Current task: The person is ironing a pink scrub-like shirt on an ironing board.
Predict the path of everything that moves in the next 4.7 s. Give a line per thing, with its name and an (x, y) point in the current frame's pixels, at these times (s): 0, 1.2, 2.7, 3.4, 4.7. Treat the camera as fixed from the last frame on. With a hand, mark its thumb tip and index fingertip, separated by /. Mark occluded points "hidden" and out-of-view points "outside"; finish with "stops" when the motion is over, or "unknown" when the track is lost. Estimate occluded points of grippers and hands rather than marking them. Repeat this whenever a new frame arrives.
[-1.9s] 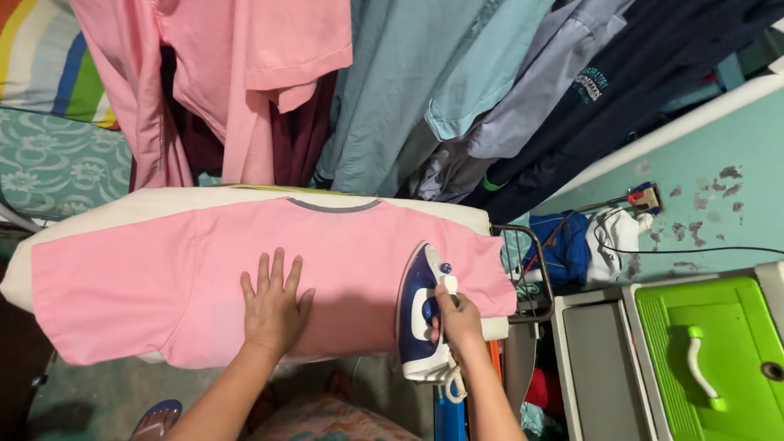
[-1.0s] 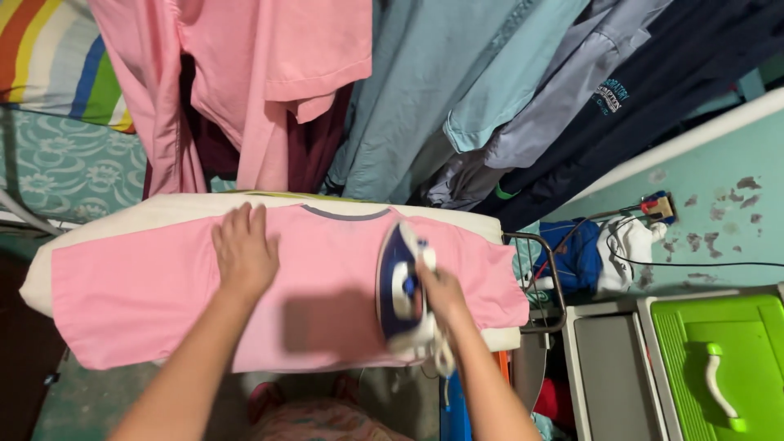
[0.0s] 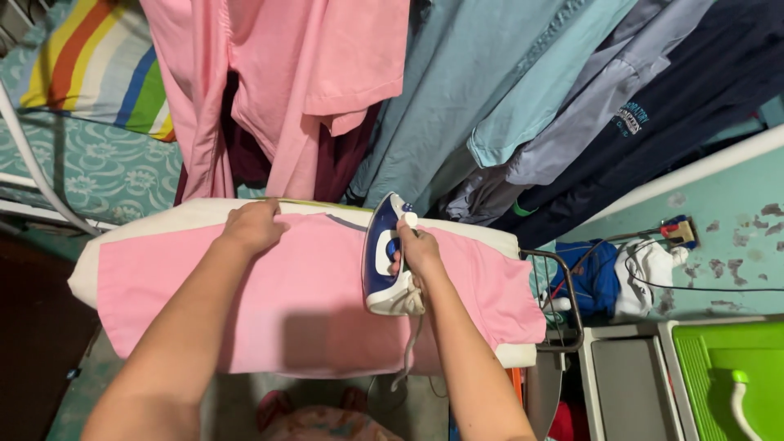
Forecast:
blue and white clothes iron: (391, 255) (320, 285) (270, 307) (384, 297) (290, 266)
pink scrub shirt with gray neckline: (328, 294) (340, 298) (344, 295) (328, 296) (330, 299)
left hand: (288, 227)/(276, 212) (240, 231)/(231, 225) (141, 228)/(131, 226) (284, 277)/(267, 244) (144, 322)/(116, 326)
right hand: (401, 219)/(394, 236) (315, 257)/(322, 275) (250, 289)/(270, 294) (380, 271)/(386, 285) (275, 257)/(291, 263)

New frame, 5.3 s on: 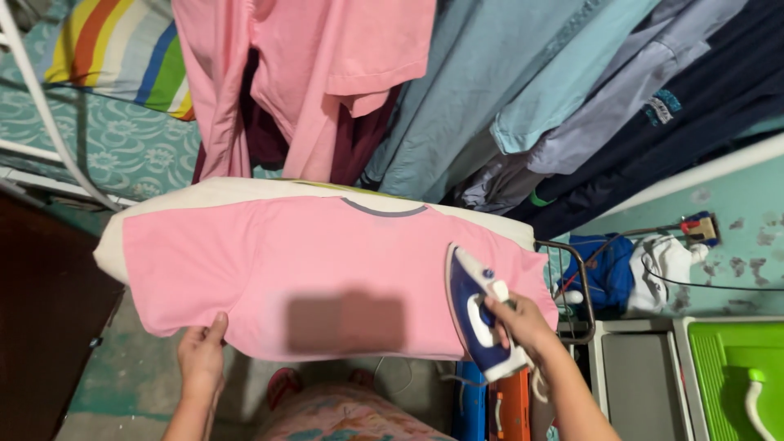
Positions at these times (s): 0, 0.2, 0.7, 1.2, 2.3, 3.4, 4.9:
blue and white clothes iron: (483, 314) (435, 325) (290, 313) (480, 346) (579, 319) (573, 322) (573, 322)
pink scrub shirt with gray neckline: (343, 279) (349, 276) (337, 273) (339, 274) (353, 285) (379, 261) (352, 272)
left hand: (223, 315)/(224, 322) (225, 304)/(227, 303) (200, 315)/(204, 318) (232, 294)/(248, 290) (219, 307)/(194, 333) (246, 187)/(258, 184) (163, 305)/(185, 292)
right hand: (489, 296)/(487, 301) (435, 316)/(436, 319) (264, 318)/(288, 302) (480, 326)/(483, 326) (586, 299)/(594, 305) (521, 237)/(511, 230) (480, 307)/(472, 301)

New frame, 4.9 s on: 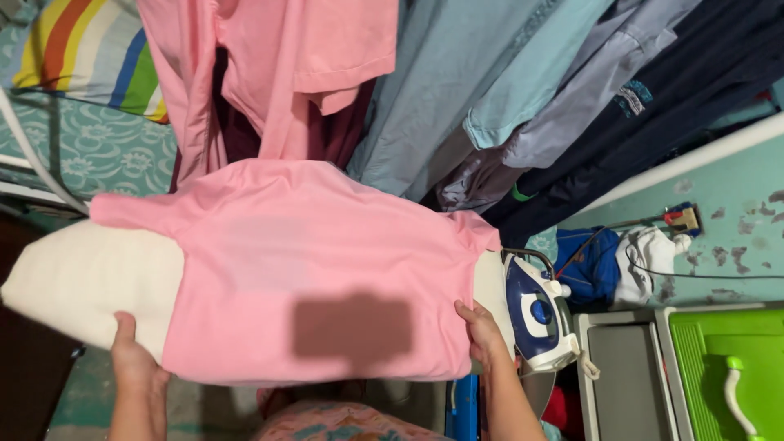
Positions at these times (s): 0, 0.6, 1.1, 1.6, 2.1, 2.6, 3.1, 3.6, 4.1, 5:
blue and white clothes iron: (539, 312) (539, 312) (539, 312) (539, 312) (539, 312) (539, 312) (539, 318) (446, 359) (419, 288) (349, 285)
pink scrub shirt with gray neckline: (328, 272) (339, 280) (342, 287) (321, 279) (329, 281) (323, 285) (321, 282) stops
left hand: (119, 314)/(146, 300) (197, 223)/(216, 227) (213, 218)/(229, 223) (179, 189)/(177, 203) (183, 328)/(176, 333) (168, 340)/(139, 336) (197, 261)/(164, 238) (197, 254)/(194, 226) (187, 246)/(188, 213) (194, 283)/(172, 285)
right hand: (457, 303)/(450, 297) (497, 221)/(462, 220) (487, 233)/(469, 224) (458, 225)/(472, 235) (474, 340)/(475, 345) (491, 344)/(503, 340) (548, 291)/(545, 315) (455, 350)/(469, 350) (431, 269)/(437, 276) (351, 262)/(372, 268)

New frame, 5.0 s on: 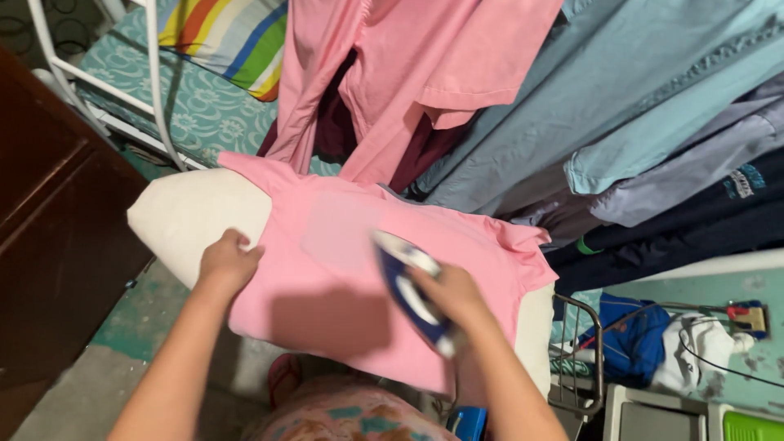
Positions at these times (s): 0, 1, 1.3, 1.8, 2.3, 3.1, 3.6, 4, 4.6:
blue and white clothes iron: (414, 292) (297, 267) (358, 304) (382, 333) (272, 265) (458, 346) (283, 273) (372, 328) (289, 301)
pink scrub shirt with gray neckline: (368, 279) (398, 287) (390, 277) (369, 286) (373, 287) (372, 283) (384, 287) (382, 281) (372, 286)
left hand: (262, 250)/(242, 247) (236, 290)/(225, 298) (218, 271)/(256, 261) (205, 277)/(244, 273) (187, 282)/(227, 263) (207, 265)/(244, 270) (230, 300)/(228, 312) (227, 303)/(222, 323) (226, 313)/(221, 315)
right hand: (411, 270)/(425, 281) (280, 248)/(310, 262) (343, 289)/(369, 296) (377, 321)/(399, 328) (234, 259)/(270, 268) (464, 334)/(466, 339) (247, 258)/(282, 262) (360, 318)/(382, 326) (259, 297)/(299, 305)

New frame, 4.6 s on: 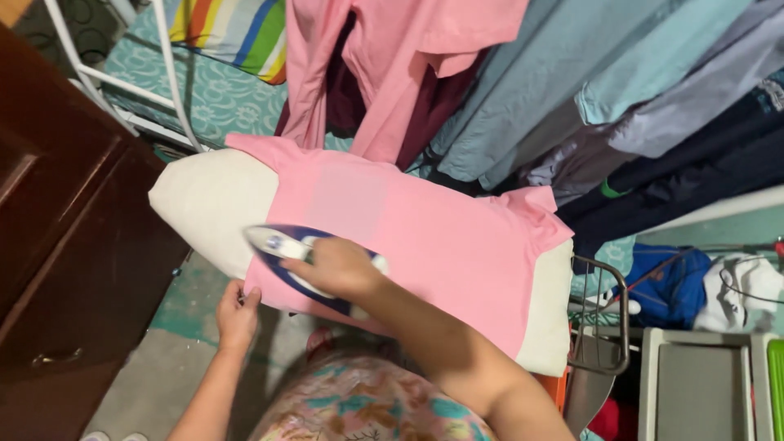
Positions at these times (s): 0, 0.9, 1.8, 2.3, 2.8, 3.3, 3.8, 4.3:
blue and white clothes iron: (312, 268) (514, 332) (569, 381) (593, 347) (606, 341) stops
pink scrub shirt with gray neckline: (394, 255) (381, 261) (381, 261) (383, 261) (383, 270) (392, 271) (387, 272) (384, 272)
left hand: (258, 290)/(253, 292) (308, 247)/(289, 215) (313, 245)/(293, 211) (265, 244)/(245, 223) (270, 215)/(281, 216) (308, 145)/(305, 145) (298, 169)/(283, 166) (255, 252)/(248, 258)
right hand: (284, 266)/(323, 273) (525, 316)/(535, 337) (578, 353)/(590, 378) (612, 317)/(620, 341) (534, 284)/(524, 273) (534, 227)/(535, 235) (526, 251)/(547, 263) (519, 364)/(521, 368)

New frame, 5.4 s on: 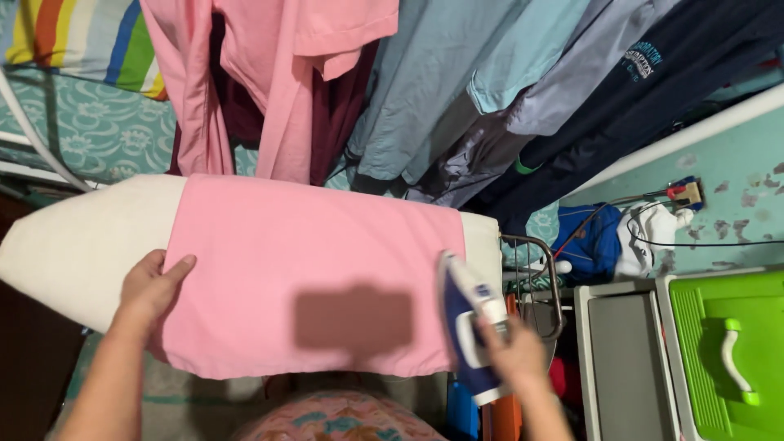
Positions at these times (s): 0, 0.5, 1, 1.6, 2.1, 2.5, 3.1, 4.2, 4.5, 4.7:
blue and white clothes iron: (473, 326) (454, 238) (464, 266) (256, 218) (342, 229) (463, 270) (242, 286) (248, 226) (293, 312) (310, 295)
pink scrub shirt with gray neckline: (314, 277) (317, 274) (321, 272) (342, 284) (333, 271) (322, 272) (335, 272) (327, 282) stops
left hand: (192, 260)/(188, 268) (196, 247)/(180, 253) (202, 215)/(199, 194) (215, 259)/(205, 265) (205, 259)/(200, 267) (188, 268)/(184, 279) (186, 317)/(191, 331) (188, 273)/(177, 249) (224, 272)/(201, 241) (242, 271)/(207, 240)
right hand: (480, 321)/(502, 319) (463, 210)/(476, 233) (471, 251)/(498, 250) (235, 201)/(267, 194) (321, 210)/(344, 209) (463, 248)/(477, 266) (224, 273)/(258, 284) (220, 191)/(243, 230) (270, 299)/(302, 298) (296, 284)/(319, 281)

